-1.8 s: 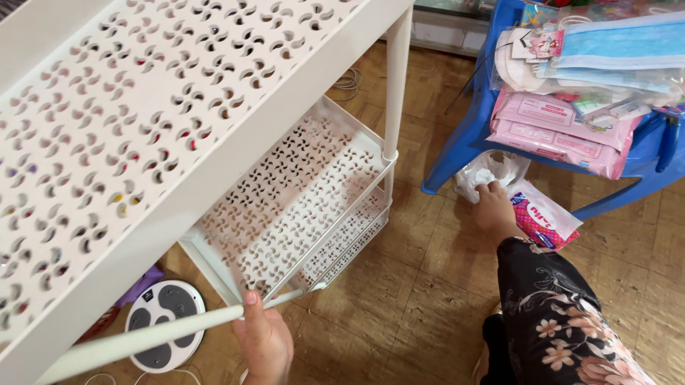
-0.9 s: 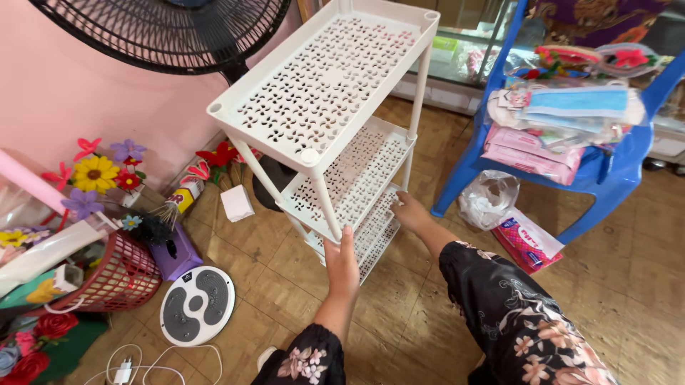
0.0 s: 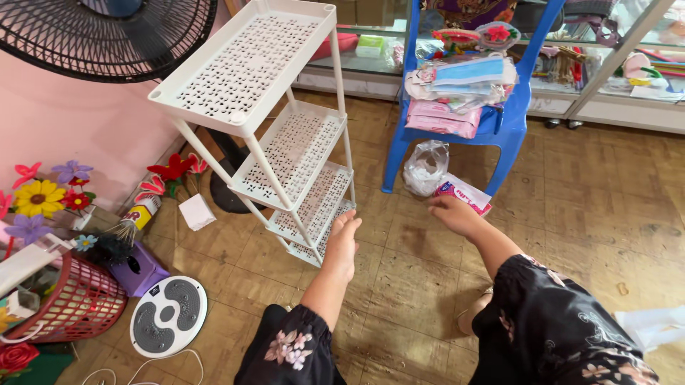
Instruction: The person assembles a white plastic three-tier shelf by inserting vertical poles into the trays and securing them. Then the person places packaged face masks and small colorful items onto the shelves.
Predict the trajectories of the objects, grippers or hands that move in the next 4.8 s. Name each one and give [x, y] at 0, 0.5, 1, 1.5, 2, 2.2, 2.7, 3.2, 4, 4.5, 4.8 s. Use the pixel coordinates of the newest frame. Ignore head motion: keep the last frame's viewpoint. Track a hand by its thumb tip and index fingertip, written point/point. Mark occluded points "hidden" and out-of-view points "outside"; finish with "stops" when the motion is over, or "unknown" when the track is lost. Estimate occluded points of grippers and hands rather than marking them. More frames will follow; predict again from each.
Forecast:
pink and white tissue pack: [462, 196] [462, 196] [462, 196] [462, 196] [467, 200] [464, 203] [448, 198] [447, 192] stops
left hand: [355, 221]/[353, 212] [381, 217]/[382, 211] [390, 217]/[393, 212] [382, 209]/[384, 206] [371, 210]/[375, 207] [372, 209]/[375, 208] [378, 210]/[381, 209] [392, 210]/[396, 208] [392, 200]/[396, 197] stops
right hand: [432, 210]/[431, 204] [455, 224]/[456, 219] [459, 219]/[460, 219] [471, 234]/[471, 241] [471, 217]/[478, 211] [461, 223]/[466, 223] [436, 187]/[436, 189] [466, 160]/[463, 154] [427, 198]/[420, 200] [448, 155]/[452, 141] [447, 159]/[449, 151]

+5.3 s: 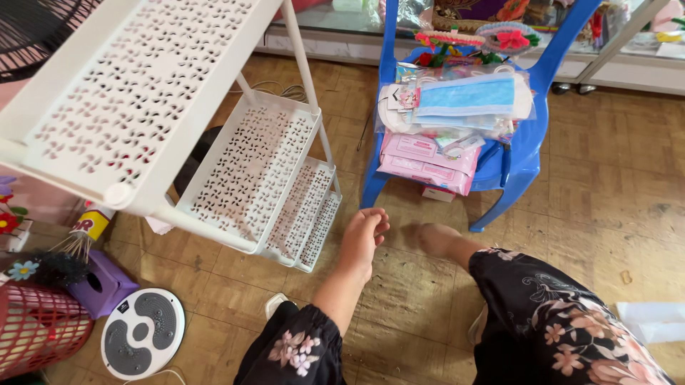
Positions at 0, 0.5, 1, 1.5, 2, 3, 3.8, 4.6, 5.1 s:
white tissue sheet: hidden hidden hidden [422, 237] [437, 184] [438, 285] [444, 283] [431, 267] [418, 257]
bundle of packaged face masks: [458, 102] [458, 102] [458, 102] [458, 102] [458, 102] [440, 197] [370, 275] [380, 269] [379, 273]
left hand: [376, 216]/[381, 213] [356, 227]/[360, 223] [365, 230]/[369, 225] [357, 226]/[362, 221] [354, 224]/[358, 219] [364, 255]/[358, 223] [326, 252]/[338, 231] [376, 245]/[388, 233] [366, 243]/[382, 231]
right hand: [419, 243]/[403, 237] [445, 208]/[440, 201] [435, 209]/[431, 204] [417, 182]/[414, 185] [448, 118]/[450, 117] [443, 241]/[430, 213] [474, 245]/[470, 207] [409, 239]/[403, 223] [404, 219]/[401, 214]

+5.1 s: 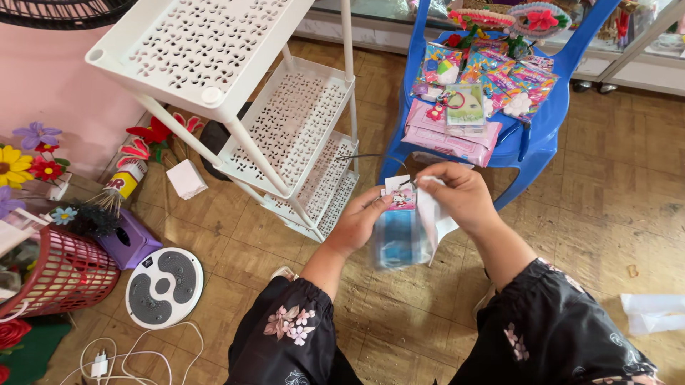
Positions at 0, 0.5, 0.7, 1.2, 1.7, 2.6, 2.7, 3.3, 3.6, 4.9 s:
white tissue sheet: [435, 217] [423, 183] [392, 179] [396, 166] [399, 181] [405, 159] [420, 151] [456, 146] [400, 155] [377, 189]
bundle of packaged face masks: [398, 227] [383, 222] [376, 206] [383, 210] [384, 201] [394, 216] [399, 199] [398, 198] [384, 226] [378, 167]
left hand: [389, 198]/[402, 190] [361, 185]/[375, 173] [344, 177]/[354, 163] [352, 175]/[364, 161] [355, 174]/[367, 157] [360, 176]/[388, 155] [369, 174]/[376, 153] [376, 174]/[387, 169] [376, 187]/[383, 166] [341, 167]/[360, 153]
right hand: [424, 181]/[422, 177] [392, 208]/[376, 187] [401, 183]/[394, 164] [384, 202]/[378, 175] [374, 213]/[373, 181] [403, 188]/[401, 165] [417, 175]/[416, 163] [478, 145]/[466, 136] [386, 207]/[384, 167] [379, 196]/[395, 161]

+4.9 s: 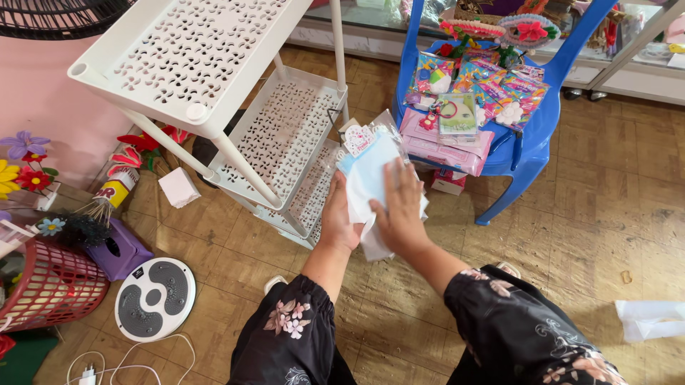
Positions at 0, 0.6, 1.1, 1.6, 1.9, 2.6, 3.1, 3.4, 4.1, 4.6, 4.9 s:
white tissue sheet: [372, 195] [398, 185] [380, 233] [422, 173] [421, 185] [399, 242] [401, 218] [405, 204] [408, 198] [372, 222] [424, 164]
bundle of packaged face masks: [372, 173] [357, 169] [349, 174] [368, 177] [378, 188] [400, 145] [377, 133] [371, 130] [354, 136] [341, 149] [354, 150]
left hand: [335, 174]/[355, 159] [316, 171]/[330, 154] [300, 173]/[313, 153] [313, 168]/[334, 150] [326, 168]/[354, 152] [372, 185]/[391, 174] [356, 176]/[372, 157] [347, 173]/[368, 157] [377, 190]/[367, 170] [341, 181]/[371, 169] [354, 179]/[375, 166]
right hand: [374, 202]/[389, 166] [409, 179]/[411, 172] [372, 234]/[367, 219] [415, 197]/[433, 164] [406, 193]/[413, 174] [401, 203]/[399, 183] [403, 203]/[414, 170] [426, 175]/[422, 165] [407, 199]/[405, 186] [392, 225]/[373, 205] [415, 184]/[426, 160]

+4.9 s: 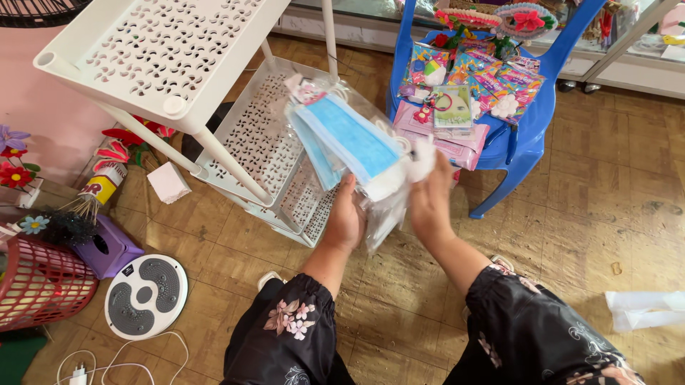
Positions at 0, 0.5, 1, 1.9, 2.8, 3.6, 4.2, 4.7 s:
white tissue sheet: [422, 158] [372, 212] [364, 209] [400, 226] [411, 199] [439, 194] [455, 173] hidden
bundle of packaged face masks: [349, 144] [360, 147] [367, 145] [364, 153] [362, 145] [368, 152] [387, 159] [378, 155]
left hand: [349, 174]/[371, 160] [345, 178]/[384, 174] [341, 177]/[374, 168] [347, 175]/[378, 163] [352, 182]/[383, 171] [355, 177]/[368, 153] [378, 190]/[393, 174] [362, 178]/[377, 157]
right hand: [412, 179]/[423, 154] [382, 219]/[370, 210] [370, 226]/[355, 201] [392, 200]/[426, 162] [426, 178]/[436, 157] [425, 202]/[426, 183] [397, 219]/[392, 201] [400, 241]/[392, 210]

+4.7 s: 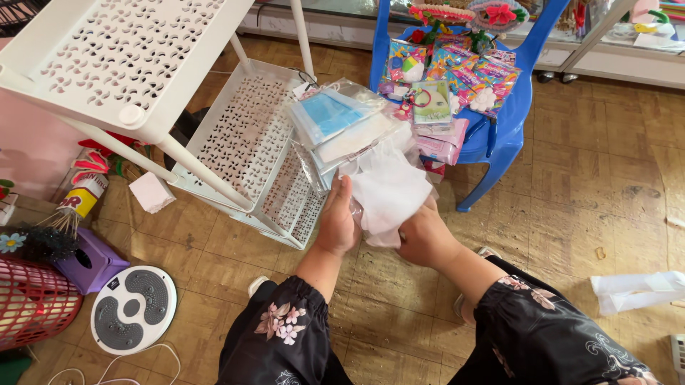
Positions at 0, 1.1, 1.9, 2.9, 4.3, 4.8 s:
white tissue sheet: hidden [432, 171] [418, 201] [408, 236] [421, 226] hidden
bundle of packaged face masks: [360, 152] [354, 150] [353, 186] [356, 206] [354, 205] [356, 213]
left hand: [344, 175]/[359, 154] [335, 173]/[351, 151] [330, 192]/[328, 171] [324, 214]/[331, 197] [313, 196]/[322, 183] [311, 195]/[320, 180]
right hand: [386, 236]/[376, 206] [421, 176]/[421, 162] [410, 211]/[392, 192] [402, 244]/[397, 228] [423, 227]/[422, 221] [390, 269]/[377, 245]

